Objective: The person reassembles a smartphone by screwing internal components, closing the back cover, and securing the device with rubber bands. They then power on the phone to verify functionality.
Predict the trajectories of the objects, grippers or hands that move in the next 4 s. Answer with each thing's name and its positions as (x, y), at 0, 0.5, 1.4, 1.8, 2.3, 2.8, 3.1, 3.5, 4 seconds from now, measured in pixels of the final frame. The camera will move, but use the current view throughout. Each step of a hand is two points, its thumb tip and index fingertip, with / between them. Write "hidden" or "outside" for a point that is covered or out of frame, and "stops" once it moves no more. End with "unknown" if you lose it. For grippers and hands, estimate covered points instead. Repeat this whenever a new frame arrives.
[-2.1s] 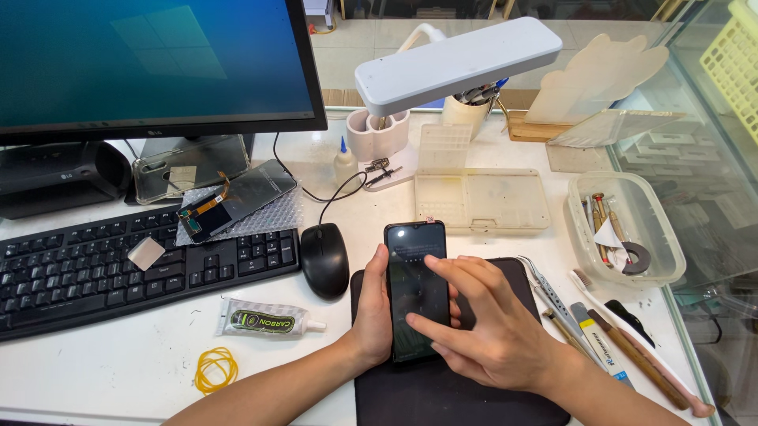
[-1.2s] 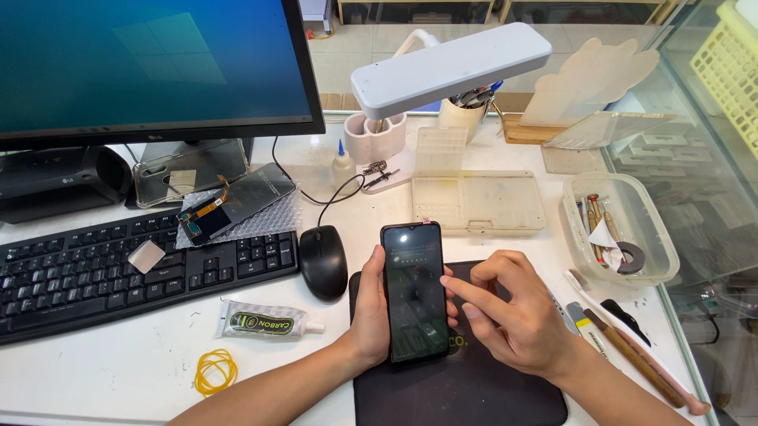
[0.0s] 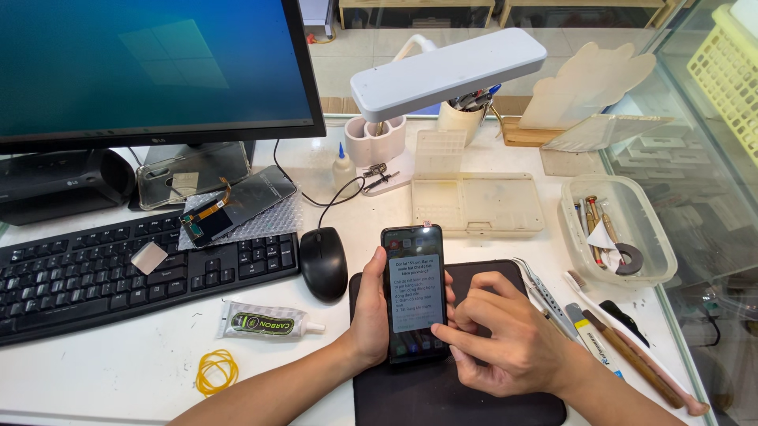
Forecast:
black smartphone: (415, 295) (408, 291) (439, 367) (444, 361) (445, 411) outside (452, 400) (454, 386) (499, 376)
left hand: (377, 246)/(445, 276) (359, 240)/(439, 272) (363, 315)/(460, 333) (373, 346)/(450, 324) (427, 410)/(419, 384) outside/(420, 421) (417, 400)/(406, 365) (458, 401)/(454, 369) (469, 392)/(468, 367)
right hand: (455, 343)/(436, 330) (475, 327)/(455, 305) (559, 358)/(547, 341) (504, 380)/(483, 359) (499, 420)/(499, 407) outside/(498, 414) (509, 394)/(508, 376) (501, 424)/(511, 361) (544, 392)/(546, 369)

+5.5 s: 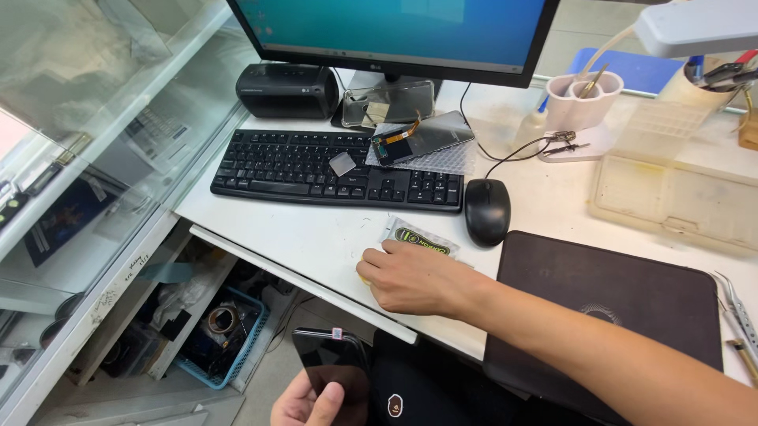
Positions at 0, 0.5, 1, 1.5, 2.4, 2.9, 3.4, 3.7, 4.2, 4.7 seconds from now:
black smartphone: (336, 379) (402, 357) (600, 342) (689, 337) (645, 328) (656, 348) (696, 368) (686, 354) (624, 332) (691, 347)
bunch of yellow rubber bands: hidden (557, 264) outside stops
yellow rubber band: hidden hidden (722, 287) outside (757, 329) (744, 315) (726, 393) (718, 379) (715, 327) (739, 356)
left hand: (336, 386)/(345, 365) (399, 359)/(401, 347) (624, 311)/(626, 286) (702, 341)/(699, 315) (647, 319)/(648, 301) (707, 367)/(714, 335) (729, 386)/(738, 350) (687, 357)/(693, 334) (624, 314)/(623, 292) (692, 355)/(702, 332)
right hand: (391, 288)/(397, 282) (546, 295)/(549, 282) (729, 317)/(741, 316) outside outside (749, 385)/(702, 315) outside/(729, 336) outside/(750, 331) outside outside/(721, 298)

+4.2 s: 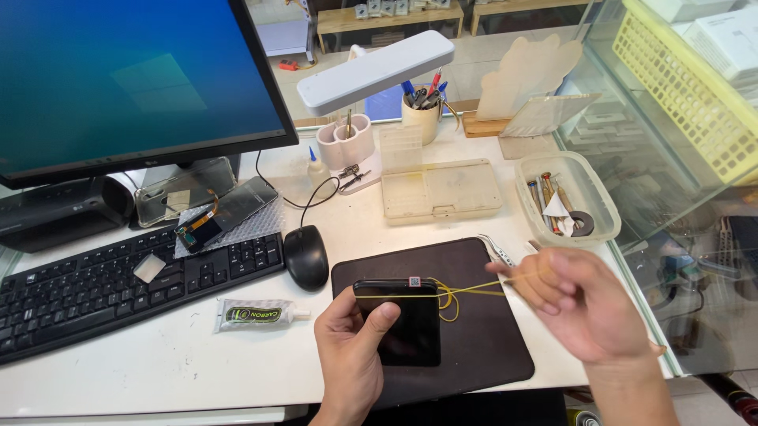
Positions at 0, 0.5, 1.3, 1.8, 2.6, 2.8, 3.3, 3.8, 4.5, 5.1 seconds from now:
black smartphone: (400, 321) (428, 315) (394, 317) (402, 315) (401, 307) (398, 313) (400, 307) (426, 312) (398, 294) (399, 296)
yellow rubber band: (436, 292) (451, 307) (426, 295) (440, 301) (410, 288) (422, 293) (445, 290) (422, 309) (396, 280) (399, 284)
left hand: (393, 307)/(391, 288) (432, 319)/(429, 300) (389, 304)/(389, 287) (398, 316)/(395, 294) (397, 299)/(395, 280) (391, 301)/(391, 284) (398, 313)/(395, 294) (417, 314)/(417, 297) (397, 287)/(393, 271) (365, 287)/(374, 271)
right hand: (565, 269)/(566, 288) (468, 335)/(432, 269) (514, 304)/(526, 302) (542, 263)/(502, 234) (468, 305)/(461, 277) (481, 298)/(496, 306) (486, 280)/(455, 239) (428, 325)/(407, 293) (448, 277)/(437, 258) (436, 284)/(437, 273)

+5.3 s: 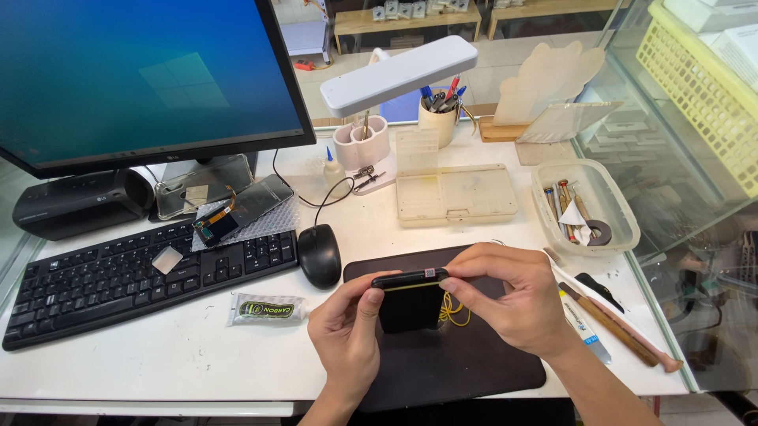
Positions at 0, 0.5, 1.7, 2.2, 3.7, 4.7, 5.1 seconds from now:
black smartphone: (410, 298) (396, 298) (379, 323) (376, 326) (376, 325) (371, 304) (405, 295)
yellow rubber band: (410, 286) (397, 278) (432, 322) hidden hidden (415, 306) (417, 320)
yellow rubber band: hidden hidden (454, 299) (427, 314) (427, 309) (485, 286) (519, 264)
left hand: (377, 290)/(384, 275) (398, 318)/(391, 298) (371, 328)/(356, 312) (375, 337)/(355, 323) (378, 336)/(357, 325) (366, 311)/(345, 290) (425, 296)/(401, 262)
right hand: (449, 288)/(448, 276) (465, 305)/(468, 285) (463, 290)/(451, 287) (438, 333)/(411, 313) (432, 328)/(408, 310) (490, 272)/(480, 253) (542, 269)/(522, 245)

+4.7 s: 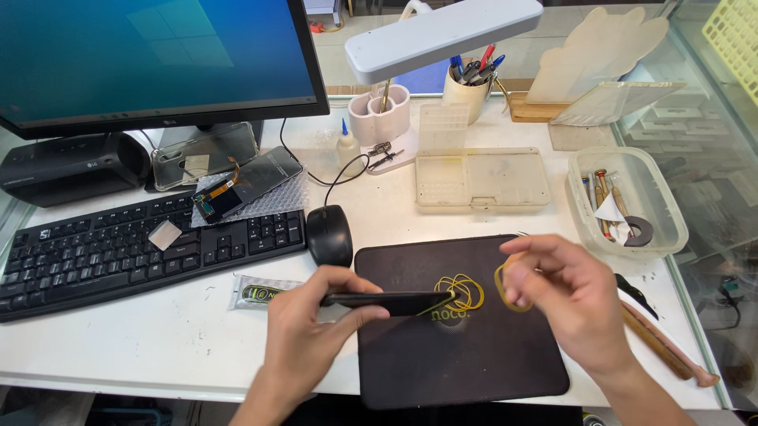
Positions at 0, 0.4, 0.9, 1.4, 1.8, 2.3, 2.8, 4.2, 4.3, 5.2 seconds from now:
black smartphone: (388, 303) (427, 296) (440, 308) (436, 308) (453, 313) (437, 294) (424, 300) (428, 303) (426, 301) (443, 283)
yellow rubber band: (436, 306) (440, 323) (438, 332) (437, 341) (435, 339) (432, 338) (430, 336) hidden hidden hidden
yellow rubber band: (512, 288) (552, 267) (455, 300) (460, 294) (526, 302) (453, 295) (465, 286) (486, 294) (509, 275) (443, 287)
left hand: (382, 310)/(361, 286) (449, 298)/(424, 260) (451, 308)/(452, 293) (435, 306)/(435, 298) (455, 316)/(450, 298) (433, 299)/(427, 289) (415, 298)/(420, 284) (426, 305)/(424, 296) (422, 304)/(423, 289) (445, 290)/(445, 268)
right hand: (518, 273)/(507, 251) (578, 274)/(557, 246) (471, 340)/(450, 276) (509, 299)/(516, 296) (567, 310)/(527, 253) (491, 302)/(478, 267) (614, 289)/(594, 256) (552, 266)/(505, 240) (514, 287)/(486, 238) (476, 314)/(463, 271)

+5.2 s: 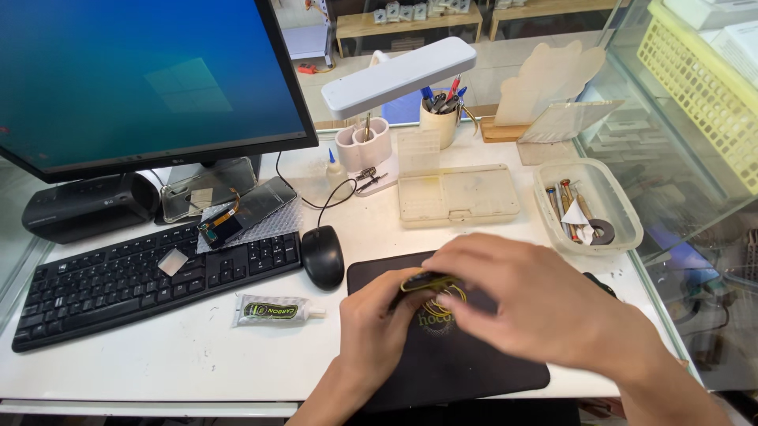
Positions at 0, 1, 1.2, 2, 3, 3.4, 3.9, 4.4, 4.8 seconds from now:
black smartphone: (424, 285) (414, 272) (411, 271) (412, 270) (417, 271) (413, 270) (415, 267) (426, 265) (422, 264)
yellow rubber band: (419, 286) (418, 263) (415, 264) (413, 265) (417, 268) (412, 269) (416, 266) stops
left hand: (426, 292)/(425, 272) (390, 259)/(393, 249) (388, 262)/(391, 249) (386, 266)/(391, 247) (394, 268)/(399, 264) (390, 265)/(395, 250) (391, 263)/(396, 256) (399, 268)/(404, 254) (397, 261)/(400, 253)
right hand: (449, 310)/(437, 271) (452, 262)/(445, 247) (451, 265)/(448, 248) (443, 268)/(432, 249) (443, 271)/(438, 256) (434, 266)/(435, 258) (439, 269)/(445, 270) (445, 267)/(460, 271) (446, 270)/(448, 270)

